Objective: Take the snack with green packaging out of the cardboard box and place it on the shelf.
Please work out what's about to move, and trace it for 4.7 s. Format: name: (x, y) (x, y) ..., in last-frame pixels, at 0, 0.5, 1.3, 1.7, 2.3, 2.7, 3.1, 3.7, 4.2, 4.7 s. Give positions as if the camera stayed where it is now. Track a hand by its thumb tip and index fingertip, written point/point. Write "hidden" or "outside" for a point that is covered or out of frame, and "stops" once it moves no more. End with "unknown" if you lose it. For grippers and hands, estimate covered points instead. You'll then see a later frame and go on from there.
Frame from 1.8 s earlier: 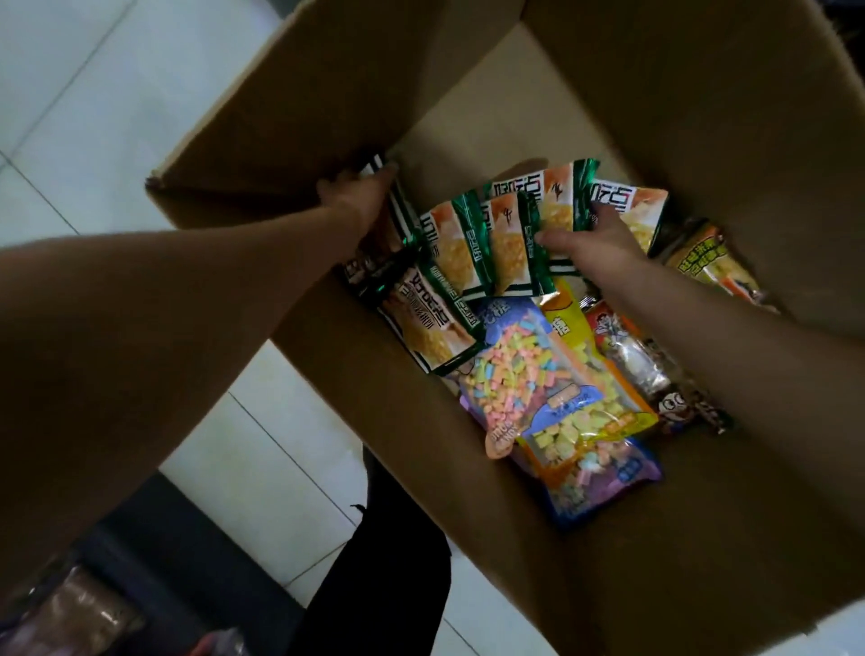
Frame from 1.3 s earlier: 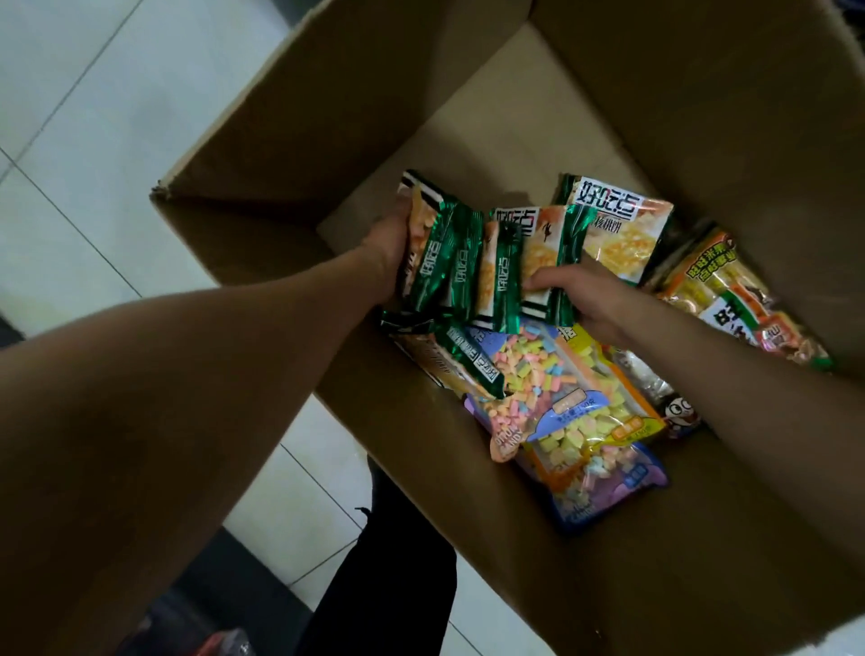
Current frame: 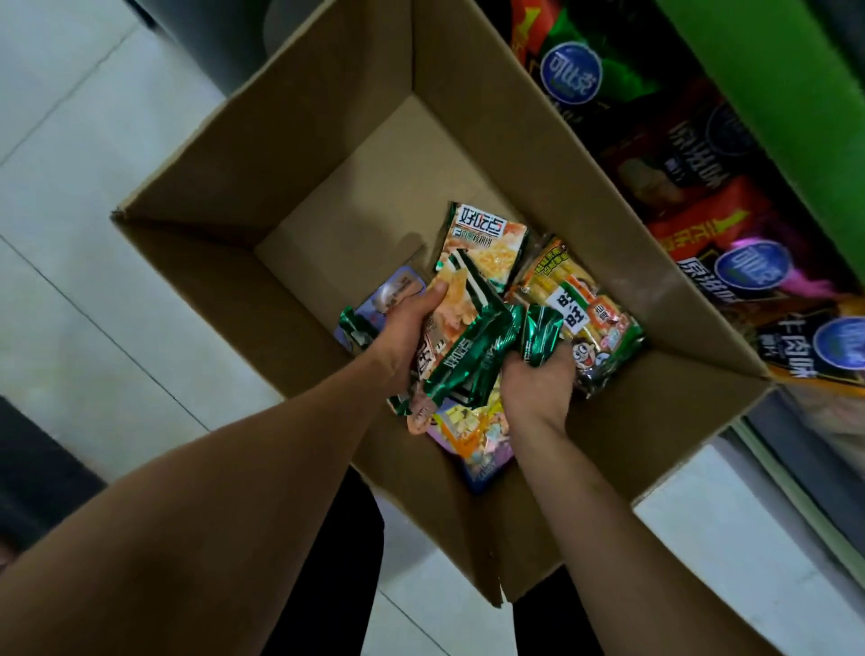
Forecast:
green-edged biscuit pack: (457, 318) (468, 334) hidden hidden hidden hidden hidden hidden hidden hidden
green-edged biscuit pack: (484, 349) (533, 398) hidden hidden hidden hidden hidden hidden hidden hidden
green-edged biscuit pack: (503, 345) (573, 399) hidden hidden hidden hidden hidden hidden hidden hidden
green-edged biscuit pack: (539, 334) (716, 391) hidden hidden hidden hidden hidden hidden hidden hidden
left hand: (446, 289)/(472, 305) (433, 279)/(486, 320) unknown
right hand: (509, 349)/(558, 337) (577, 411)/(639, 361) unknown

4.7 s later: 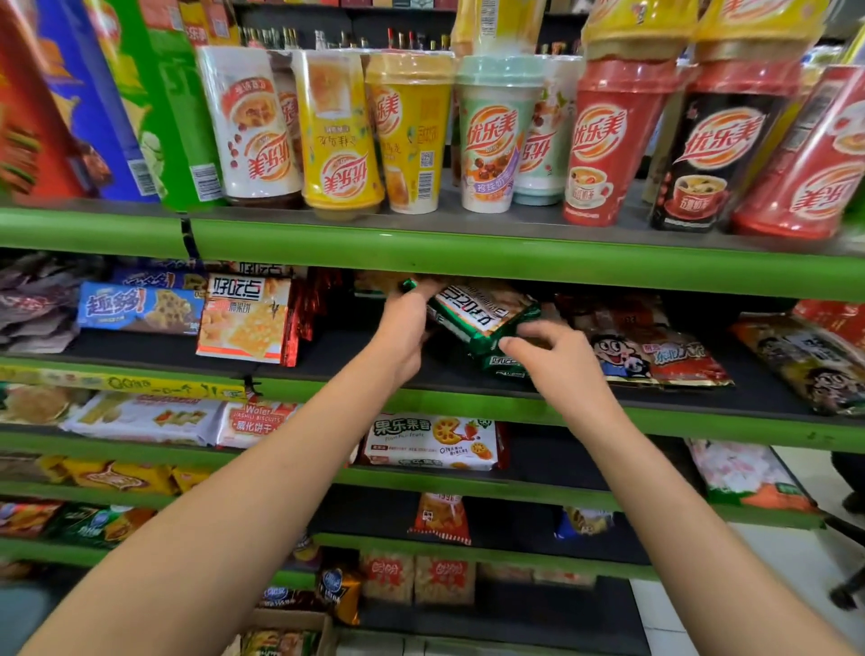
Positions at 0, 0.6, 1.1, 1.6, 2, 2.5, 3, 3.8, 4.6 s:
green-edged biscuit pack: (473, 310) (346, 374) (354, 350) (361, 337) (359, 335) (359, 327) (366, 304) (371, 291) (372, 282)
left hand: (442, 284)/(434, 282) (352, 326)/(351, 335) (286, 301)/(308, 322) (314, 348)/(312, 345) (308, 338)/(305, 334) (306, 327)/(303, 316) (331, 330)/(322, 304) (344, 331)/(354, 305) (361, 318)/(372, 298)
right hand: (499, 338)/(505, 329) (405, 345)/(418, 330) (398, 351)/(396, 349) (401, 348)/(414, 338) (400, 351)/(409, 335) (400, 350)/(411, 331) (405, 324)/(421, 312) (414, 318)/(414, 300) (400, 304)/(405, 282)

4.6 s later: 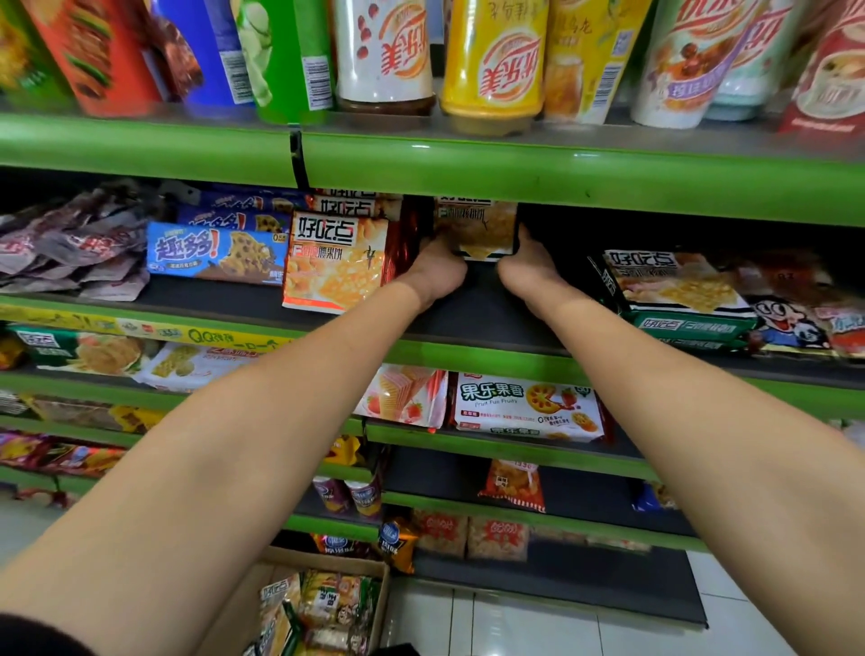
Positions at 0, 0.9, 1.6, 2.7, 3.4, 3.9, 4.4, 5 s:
green-edged biscuit pack: (673, 287) (666, 285) (555, 267) (483, 283) (490, 283) (492, 275) (486, 258) (479, 234)
left hand: (455, 270)/(464, 247) (613, 271)/(585, 286) (518, 291)/(512, 263) (423, 299)/(423, 279) (427, 292)/(427, 274) (420, 279)/(419, 262) (446, 269)/(442, 252) (464, 254)/(459, 237)
right hand: (501, 254)/(503, 229) (735, 289)/(709, 284) (605, 291)/(614, 261) (546, 312)/(537, 290) (554, 312)/(546, 292) (559, 306)/(546, 295) (519, 284)/(527, 277) (506, 261)/(530, 229)

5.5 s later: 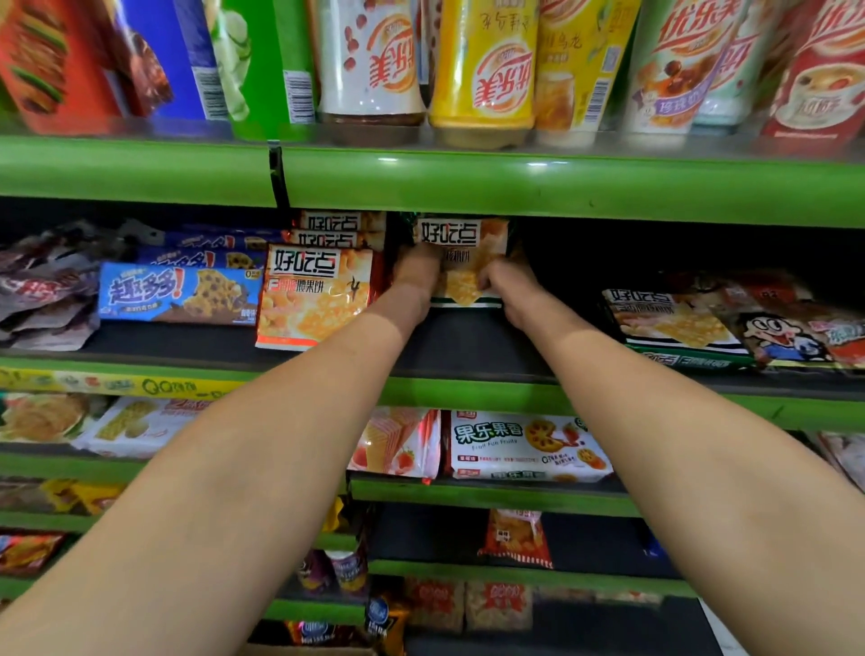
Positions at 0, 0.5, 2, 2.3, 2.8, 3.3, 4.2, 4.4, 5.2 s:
green-edged biscuit pack: (672, 323) (672, 323) (640, 322) (628, 315) (579, 315) (581, 320) (589, 323) (593, 316) (471, 305)
right hand: (477, 287)/(476, 266) (476, 284)/(494, 261) (685, 324)/(690, 314) (665, 336)/(674, 296) (628, 315)/(628, 293) (640, 325)/(632, 308) (645, 326)/(650, 312) (655, 320)/(666, 306) (503, 332)/(509, 286)

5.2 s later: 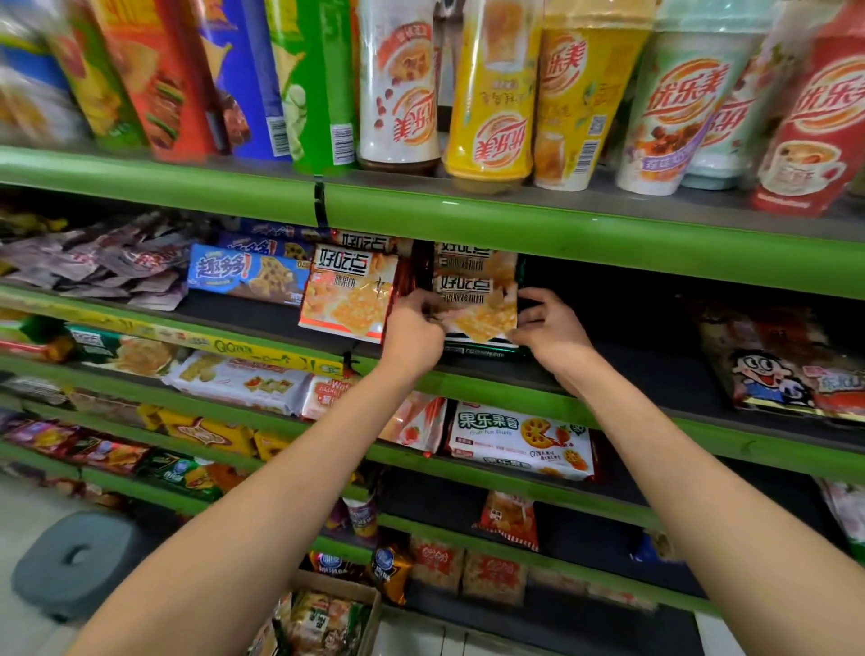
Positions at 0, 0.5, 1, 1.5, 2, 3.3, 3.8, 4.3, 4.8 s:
green-edged biscuit pack: (477, 311) (476, 285) (473, 286) (466, 282) stops
green-edged biscuit pack: hidden hidden hidden hidden outside outside outside outside (252, 625)
green-edged biscuit pack: hidden hidden hidden hidden (266, 655) (266, 655) outside (265, 619) (268, 604)
green-edged biscuit pack: hidden hidden hidden hidden (272, 613) (272, 613) (272, 613) (274, 603) (276, 594)
left hand: (431, 326)/(444, 308) (430, 309)/(438, 285) (456, 320)/(447, 287) (445, 328)/(442, 296) (302, 443)/(313, 438) outside unknown
right hand: (505, 338)/(518, 296) (500, 315)/(525, 280) (496, 307)/(521, 287) (501, 323)/(514, 302) (384, 436)/(379, 431) outside (266, 654)/(284, 636) (268, 629)/(287, 615) (276, 614)/(287, 608)

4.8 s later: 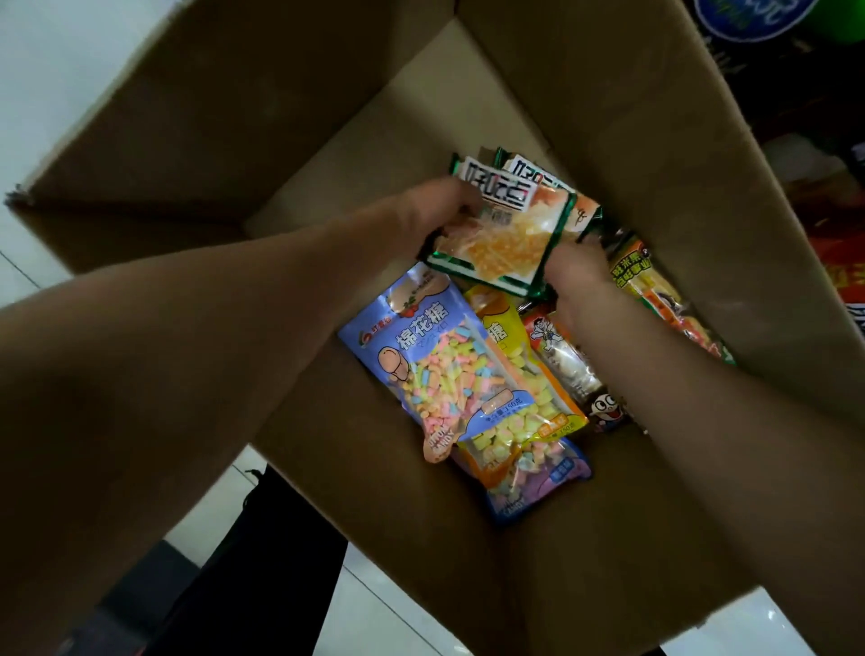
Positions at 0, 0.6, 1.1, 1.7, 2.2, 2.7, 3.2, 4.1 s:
green-edged biscuit pack: (497, 230) (499, 258) (519, 321) hidden hidden hidden hidden hidden
green-edged biscuit pack: (541, 210) (522, 229) hidden hidden hidden hidden hidden hidden
green-edged biscuit pack: (557, 196) (533, 207) outside hidden hidden hidden hidden hidden
left hand: (469, 217)/(478, 221) (504, 219)/(501, 234) unknown
right hand: (554, 249)/(565, 241) (530, 265)/(522, 249) unknown

